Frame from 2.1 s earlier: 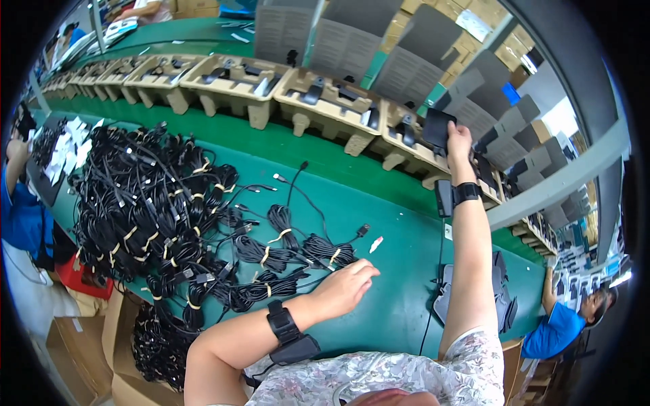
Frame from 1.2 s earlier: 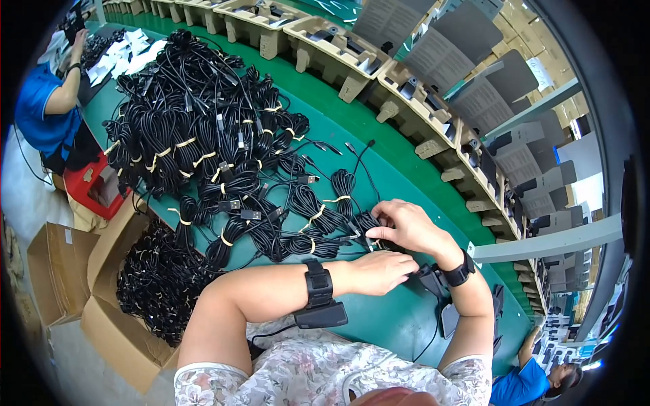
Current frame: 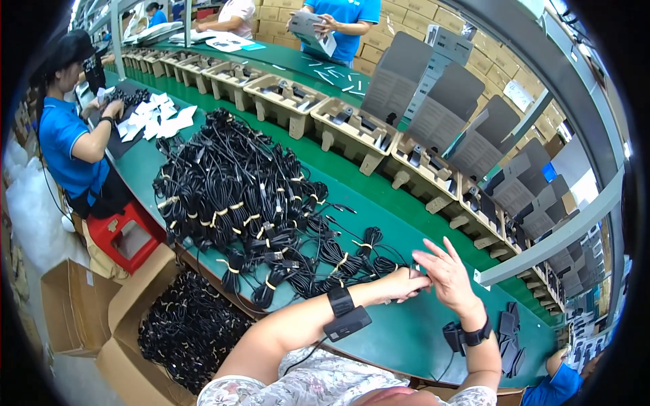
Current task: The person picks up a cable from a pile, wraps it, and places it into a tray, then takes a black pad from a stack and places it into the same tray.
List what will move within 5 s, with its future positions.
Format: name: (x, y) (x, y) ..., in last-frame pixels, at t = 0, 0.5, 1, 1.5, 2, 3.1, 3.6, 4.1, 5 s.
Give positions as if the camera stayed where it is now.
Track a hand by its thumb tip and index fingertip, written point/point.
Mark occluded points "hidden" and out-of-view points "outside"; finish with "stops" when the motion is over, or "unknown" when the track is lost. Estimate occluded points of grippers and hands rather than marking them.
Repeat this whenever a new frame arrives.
coiled black USB cable: (418, 278) (415, 282) (413, 265) (492, 201) hidden (493, 214) (493, 214) (493, 214) hidden
black square pad: hidden hidden hidden (474, 328) (474, 328) (474, 328) (456, 320) (437, 312) (477, 190)
left hand: (429, 277)/(425, 291) (428, 275)/(422, 288) (413, 247)/(411, 248) (426, 260)/(423, 250) (429, 256)/(427, 248) (429, 269)/(431, 260) (435, 290)/(442, 278) (434, 302)/(449, 282) (425, 278)/(427, 273)
right hand: (432, 272)/(421, 254) (422, 287)/(422, 268) (421, 263)/(423, 251) (500, 195)/(502, 199) (482, 185)/(483, 189) (489, 286)/(496, 275) (461, 320)/(472, 304) (459, 304)/(461, 287) (484, 197)/(492, 197)

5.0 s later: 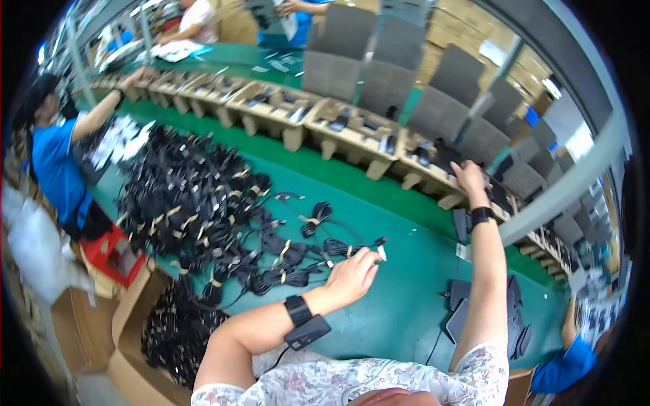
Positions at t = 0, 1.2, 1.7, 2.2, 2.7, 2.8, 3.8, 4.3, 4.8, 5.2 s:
coiled black USB cable: (316, 219) (399, 241) (361, 256) (390, 225) (455, 165) (449, 165) hidden hidden (460, 185) (460, 185)
black square pad: (447, 157) hidden hidden hidden hidden hidden hidden hidden (479, 190) (479, 190)
coiled black USB cable: (344, 250) (344, 250) (344, 250) (344, 250) (344, 250) (344, 250) (344, 250) (344, 250) (350, 252) (365, 261)
black square pad: (460, 293) (460, 293) (460, 293) (460, 293) (460, 293) (460, 293) (460, 293) (460, 293) (460, 293) (447, 283)
left hand: (375, 267)/(378, 261) (382, 293)/(387, 283) (358, 267)/(365, 258) (355, 250)/(352, 233) (373, 266)/(370, 249) (369, 266)/(365, 248) (372, 287)/(375, 270) (370, 275)/(377, 265) (357, 262)/(357, 241) (372, 272)/(370, 260)
right hand: (456, 164)/(466, 163) (395, 256)/(383, 253) (360, 266)/(355, 256) (390, 234)/(389, 221) (464, 150)/(467, 146) (456, 147)/(457, 144) (457, 172)/(460, 171) (459, 166)/(460, 164) (473, 270)/(474, 250) (447, 303)/(451, 270)

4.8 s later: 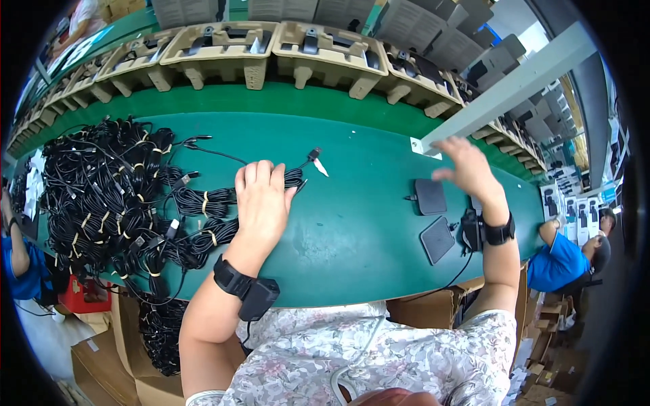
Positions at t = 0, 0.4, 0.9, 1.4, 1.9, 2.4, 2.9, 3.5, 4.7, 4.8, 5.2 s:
coiled black USB cable: (284, 180) (304, 186) (317, 201) (298, 181) (298, 187) (303, 219) (295, 218) (309, 245) (366, 38) (366, 39) (366, 45)
black square pad: (430, 196) (413, 187) (343, 181) (383, 49) (362, 32) (402, 105) stops
left hand: (291, 192)/(283, 167) (313, 201)/(305, 187) (325, 214)/(314, 200) (306, 201)/(293, 170) (291, 197)/(282, 175) (311, 219)/(296, 196) (280, 197)/(298, 191) (311, 213)/(324, 219) (302, 189)/(296, 179) (304, 189)/(299, 179) (303, 196)/(296, 182)
right hand: (442, 170)/(439, 145) (419, 213)/(414, 172) (335, 188)/(328, 172) (388, 21)/(381, 18) (355, 35)/(357, 30) (317, 226)/(300, 195) (300, 229)/(301, 214) (316, 249)/(302, 202) (365, 31)/(374, 35) (358, 35)/(366, 39) (364, 49)/(368, 50)

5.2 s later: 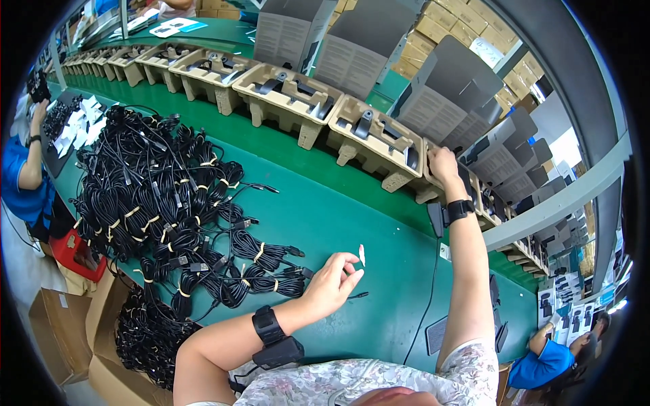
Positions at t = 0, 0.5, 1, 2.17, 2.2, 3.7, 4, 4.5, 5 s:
coiled black USB cable: (442, 161) (442, 171) (454, 193) hidden hidden hidden hidden hidden hidden
black square pad: (437, 335) (437, 335) (433, 330) (412, 281) (411, 278) hidden hidden hidden hidden
coiled black USB cable: (274, 283) (274, 283) (274, 283) (274, 283) (274, 283) (291, 282) (334, 244) (344, 241) (352, 239)
left hand: (359, 275)/(354, 261) (357, 267)/(357, 256) (370, 286)/(382, 275) outside outside (285, 291)/(282, 279) (330, 252)/(336, 222) (331, 227)/(323, 212) (346, 224)/(350, 217)
right hand: (431, 154)/(433, 155) (444, 172)/(442, 163) (446, 345)/(443, 312) (432, 295)/(428, 287) (431, 291)/(427, 283) (309, 266)/(303, 253) (335, 247)/(332, 230) (368, 204)/(356, 202) (360, 219)/(352, 221)

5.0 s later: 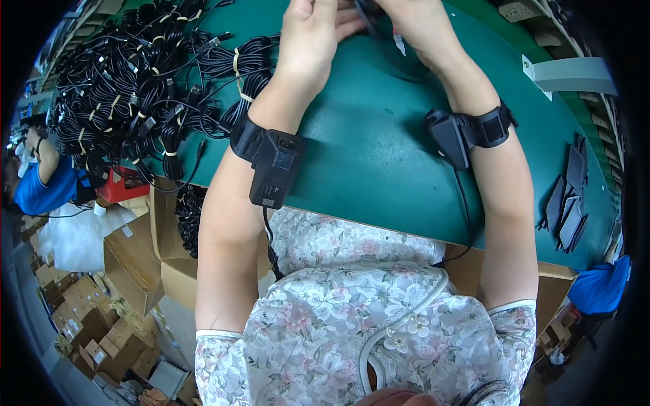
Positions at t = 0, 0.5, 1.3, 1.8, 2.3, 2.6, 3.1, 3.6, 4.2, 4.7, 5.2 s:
coiled black USB cable: (372, 10) outside (365, 15) hidden hidden hidden hidden hidden hidden hidden hidden
coiled black USB cable: (237, 62) (237, 62) (237, 62) (237, 62) (237, 62) (237, 62) (237, 62) (252, 51) (271, 39) (266, 35) (261, 50)
black square pad: hidden hidden hidden hidden hidden hidden hidden hidden (575, 180) (567, 161) (518, 130)
black square pad: hidden hidden hidden hidden hidden hidden hidden hidden hidden (588, 253) (595, 238)
stack of black pads: (566, 221) (566, 221) (566, 221) (566, 221) (566, 221) (566, 221) (566, 221) (566, 221) (566, 221) (554, 215) (533, 204)
left hand: outside (386, 17)/(391, 14) (376, 22)/(382, 26) (367, 24)/(353, 6) (369, 34)/(356, 11) (381, 47)/(367, 16) (380, 73)/(384, 40) (260, 76)/(245, 12) (274, 37)/(268, 15) (261, 30)/(257, 13) (257, 57)/(262, 24)
right hand: outside outside (379, 9)/outside unknown

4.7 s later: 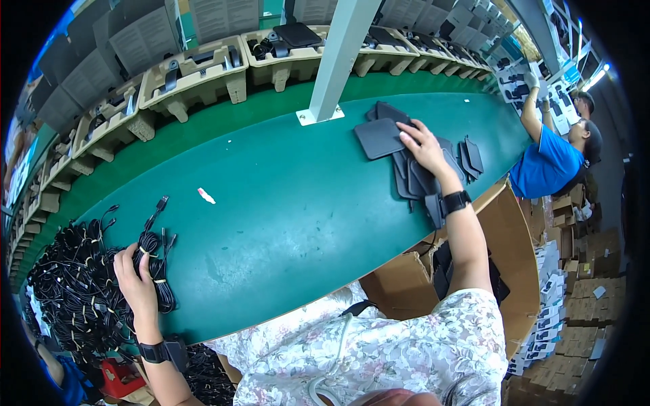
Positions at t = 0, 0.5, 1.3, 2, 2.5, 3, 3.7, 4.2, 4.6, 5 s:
coiled black USB cable: (147, 250) (150, 262) (196, 223) (188, 206) (194, 204) (191, 204) (188, 170) (178, 205) (212, 227) (212, 23)
coiled black USB cable: (160, 282) (160, 282) (143, 270) (141, 281) stops
black square pad: (380, 138) (300, 187) stops
black square pad: (472, 156) (451, 152) (370, 142) (106, 213) (214, 33) (114, 125) (114, 125) (114, 125) (114, 125) hidden
stack of black pads: (416, 175) (379, 199) stops
left hand: (141, 256)/(133, 247) (149, 273)/(139, 255) (197, 242)/(191, 235) (182, 231)/(166, 221) (182, 231)/(167, 217) (177, 227)/(163, 215) (168, 227)/(160, 205) (160, 220)/(182, 203) (186, 228)/(209, 227) (177, 224)/(172, 206)
right hand: (403, 137)/(400, 125) (447, 118)/(456, 110) (398, 151)/(387, 137) (195, 137)/(205, 111) (257, 13)/(271, 5) (202, 80)/(197, 67) (171, 189)/(163, 170) (159, 232)/(139, 208) (208, 234)/(179, 222) (216, 22)/(228, 11)

